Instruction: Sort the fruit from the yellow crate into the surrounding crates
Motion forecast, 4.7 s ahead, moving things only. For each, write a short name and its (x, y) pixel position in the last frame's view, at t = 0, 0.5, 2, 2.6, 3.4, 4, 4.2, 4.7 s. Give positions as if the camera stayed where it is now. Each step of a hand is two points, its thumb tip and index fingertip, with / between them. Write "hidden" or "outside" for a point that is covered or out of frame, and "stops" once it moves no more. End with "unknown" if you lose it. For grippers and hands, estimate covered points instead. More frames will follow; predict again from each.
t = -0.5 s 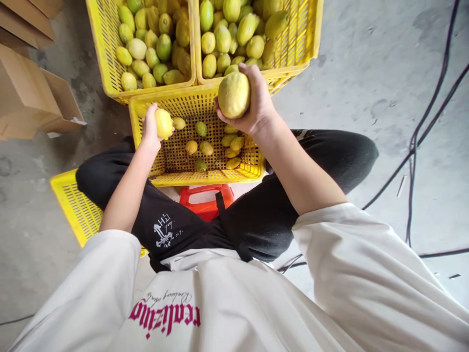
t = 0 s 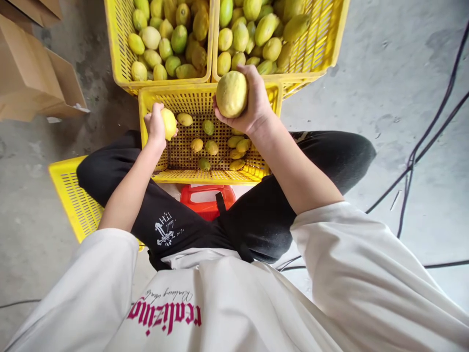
bright yellow lemon: (168, 124) hidden (179, 123) (185, 119) (192, 127) (194, 122) (192, 118) (188, 120)
large greenish-yellow lemon: (232, 95) (253, 110) (231, 101) (249, 112) (228, 121) (221, 115) (218, 117) (224, 118)
right hand: (237, 47)/(232, 74) (253, 76)/(254, 93) (229, 68)/(233, 83) (242, 84)/(250, 94) (223, 84)/(226, 106) (216, 73)/(218, 101) (206, 91)/(213, 104) (223, 75)/(221, 98)

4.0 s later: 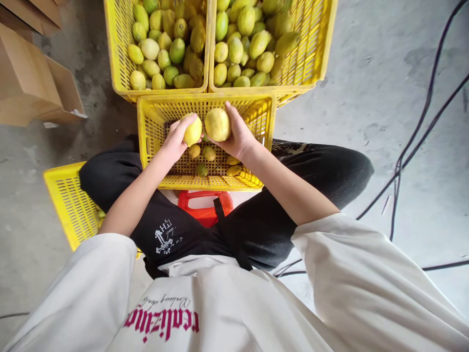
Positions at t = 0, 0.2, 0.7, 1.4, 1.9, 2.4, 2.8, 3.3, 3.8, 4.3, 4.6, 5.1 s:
bright yellow lemon: (192, 130) (190, 127) (186, 128) (190, 123) (191, 127) (189, 117) (191, 118) (189, 118) (190, 115) (193, 120) (191, 119) (189, 119)
large greenish-yellow lemon: (218, 124) (215, 127) (220, 127) (231, 116) (230, 117) (232, 114) (232, 113) (230, 114) (228, 116) (225, 120) (227, 117) (227, 116)
left hand: (198, 102)/(196, 117) (184, 95)/(194, 117) (185, 85)/(193, 108) (193, 91)/(194, 110) (205, 104)/(195, 110) (185, 96)/(188, 108) (192, 93)/(194, 105) (187, 102)/(186, 112) (181, 103)/(189, 104) (195, 100)/(196, 110) (187, 98)/(191, 108) (195, 98)/(193, 108)
right hand: (212, 86)/(215, 111) (204, 103)/(211, 114) (220, 87)/(218, 108) (236, 84)/(230, 102) (224, 94)/(229, 101) (225, 84)/(232, 95) (230, 84)/(231, 98) (230, 87)/(227, 100) (219, 88)/(225, 99) (221, 94)/(220, 107) (217, 89)/(221, 96) (223, 89)/(224, 101)

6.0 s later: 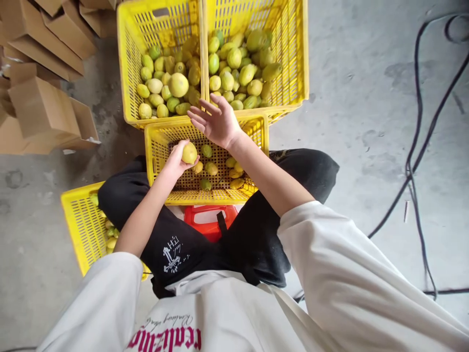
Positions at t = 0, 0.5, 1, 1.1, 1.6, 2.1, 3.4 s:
bright yellow lemon: (189, 154) (264, 57) hidden hidden hidden hidden hidden
large greenish-yellow lemon: (178, 85) (144, 103) stops
small yellow lemon: hidden hidden (185, 145) (185, 145) (189, 144) (192, 154) (183, 167)
left hand: (188, 129)/(185, 141) (180, 93)/(204, 88) (187, 176)/(186, 174) (185, 171)/(184, 166) (203, 147)/(192, 140) (195, 150)/(190, 150) (178, 136)/(187, 146)
right hand: (206, 86)/(196, 101) (256, 110)/(256, 119) (228, 156)/(230, 154) (227, 158)/(225, 157) (203, 156)/(209, 151) (206, 156)/(214, 154) (198, 151)/(207, 144)

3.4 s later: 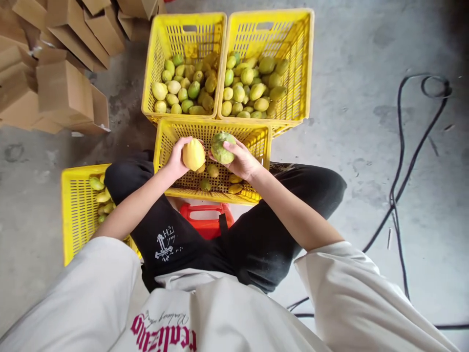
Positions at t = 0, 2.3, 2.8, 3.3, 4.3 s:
green lemon: (223, 148) (238, 154) (235, 153) (235, 158) (229, 155)
right hand: (212, 138)/(219, 137) (234, 121)/(231, 135) (237, 122)/(233, 136) (236, 129)/(231, 144) (223, 127)/(227, 141)

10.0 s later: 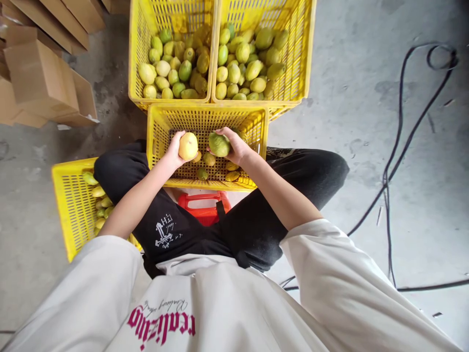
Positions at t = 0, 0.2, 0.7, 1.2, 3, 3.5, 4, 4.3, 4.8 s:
left hand: (186, 125)/(189, 135) (190, 118)/(189, 128) (179, 121)/(187, 128) (191, 113)/(190, 128) (195, 122)/(187, 132) (185, 115)/(184, 129) (186, 122)/(185, 129) (179, 128)/(187, 131) (185, 118)/(190, 131)
right hand: (207, 124)/(214, 131) (208, 118)/(214, 129) (220, 112)/(219, 128) unknown

